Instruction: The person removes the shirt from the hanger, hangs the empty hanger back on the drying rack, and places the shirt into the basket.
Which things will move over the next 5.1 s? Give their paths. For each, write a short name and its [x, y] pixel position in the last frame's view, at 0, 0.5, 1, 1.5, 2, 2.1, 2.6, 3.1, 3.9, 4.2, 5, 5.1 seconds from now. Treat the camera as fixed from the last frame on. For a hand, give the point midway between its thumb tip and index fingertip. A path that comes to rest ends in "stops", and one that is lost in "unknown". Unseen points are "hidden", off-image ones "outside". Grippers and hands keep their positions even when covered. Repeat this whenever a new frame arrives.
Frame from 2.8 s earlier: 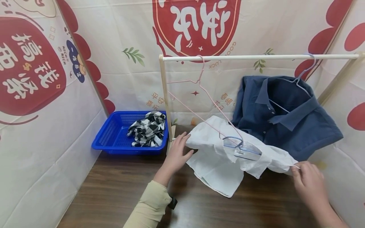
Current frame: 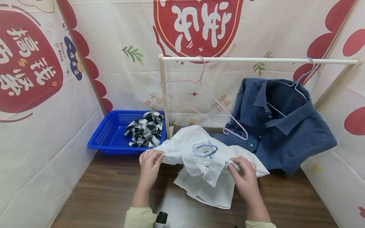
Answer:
white button-up shirt: [202, 165] [204, 168] [205, 174] [206, 175] [206, 176] [207, 176] [207, 177] stops
blue wire hanger: [205, 153] [207, 155] [202, 153] [200, 153] [198, 157] [198, 157] [197, 159] [194, 157] [191, 154] [190, 151] [192, 154] [192, 154]
left hand: [171, 154] [182, 154] [190, 152] [200, 156] [198, 159] [197, 158] [196, 160] [194, 155] [193, 155] [194, 148] [199, 153] [198, 154]
right hand: [236, 163] [233, 162] [227, 159] [220, 157] [220, 161] [222, 161] [233, 164] [237, 162] [244, 159] [243, 156] [218, 158] [222, 158]

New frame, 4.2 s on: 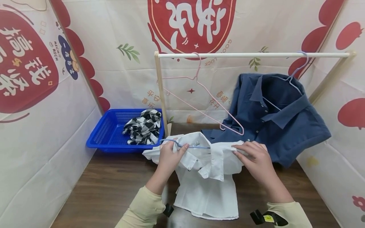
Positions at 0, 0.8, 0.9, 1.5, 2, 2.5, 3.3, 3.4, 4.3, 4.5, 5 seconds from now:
white button-up shirt: [205, 172] [204, 174] [204, 174] [205, 173] [206, 172] [205, 171] [204, 173] [204, 174] [204, 175] [204, 174] [204, 159]
blue wire hanger: [187, 148] [190, 150] [189, 150] [188, 148] [185, 147] [186, 147] [182, 146] [182, 146] [181, 146] [180, 145] [172, 133]
left hand: [191, 144] [196, 149] [195, 150] [191, 149] [192, 146] [193, 147] [191, 144] [191, 144] [190, 144] [189, 143] [188, 128]
right hand: [239, 151] [215, 154] [219, 153] [242, 149] [259, 142] [260, 140] [259, 147] [258, 148] [261, 152] [262, 147] [270, 123]

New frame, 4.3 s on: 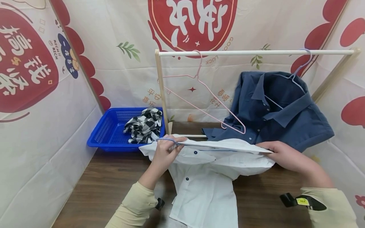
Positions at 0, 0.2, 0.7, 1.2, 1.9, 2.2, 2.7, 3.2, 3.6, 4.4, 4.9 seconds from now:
white button-up shirt: [205, 174] [205, 173] [205, 159] [201, 141] [199, 153] [196, 159] stops
blue wire hanger: [182, 145] [181, 145] [173, 133] [166, 110] [169, 114] [167, 114] [173, 114] [177, 115] [182, 118] [186, 120] [181, 120]
left hand: [191, 143] [191, 142] [189, 127] [182, 102] [176, 109] [170, 106] [172, 104] [177, 105] [186, 111] [194, 118] [184, 115]
right hand: [263, 151] [264, 146] [272, 122] [276, 103] [261, 143] [259, 151] [256, 126] [248, 135] [254, 127] [262, 111] [261, 115]

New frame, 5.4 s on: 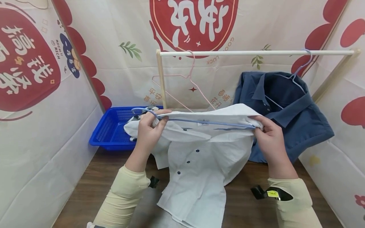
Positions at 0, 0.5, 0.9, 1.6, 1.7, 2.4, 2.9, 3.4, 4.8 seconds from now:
white button-up shirt: [197, 156] [196, 162] [194, 167] [192, 173] [192, 174] [192, 175] stops
blue wire hanger: [177, 122] [174, 127] [175, 133] [181, 142] [182, 144] [186, 147] [193, 148] [196, 150] [230, 147]
left hand: [175, 115] [168, 118] [167, 122] [177, 131] [179, 134] [185, 140] [178, 140] [170, 145] [153, 146]
right hand: [257, 119] [242, 138] [225, 157] [213, 168] [218, 167] [246, 159] [255, 161] [264, 165] [308, 176]

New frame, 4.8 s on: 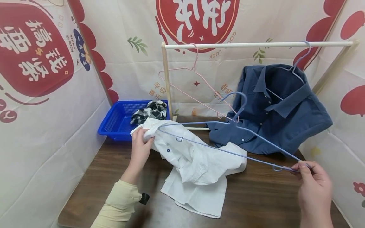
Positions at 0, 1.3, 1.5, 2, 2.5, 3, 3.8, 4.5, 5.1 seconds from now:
white button-up shirt: [193, 163] [196, 165] [197, 165] [198, 166] [203, 165] [206, 158] stops
blue wire hanger: [231, 136] [280, 101] [276, 101] [259, 94] [247, 92] [232, 89] [218, 86] [210, 89] [210, 88]
left hand: [158, 135] [187, 149] [193, 154] [201, 180] [203, 175] [209, 167] [208, 164] [207, 159] [195, 145]
right hand: [304, 161] [340, 153] [337, 148] [316, 131] [301, 125] [285, 115] [269, 107] [260, 107] [259, 114]

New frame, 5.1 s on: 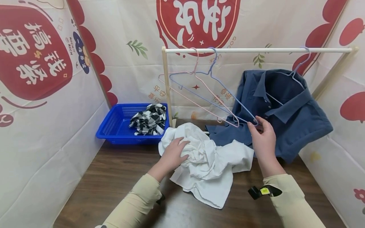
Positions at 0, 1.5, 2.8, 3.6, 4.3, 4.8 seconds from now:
white button-up shirt: [205, 161] [205, 162] [214, 164] [212, 162] [204, 158] [200, 151]
left hand: [195, 149] [183, 143] [216, 170] [215, 159] [197, 150] [189, 141]
right hand: [259, 118] [242, 156] [248, 172] [247, 169] [237, 160] [231, 155]

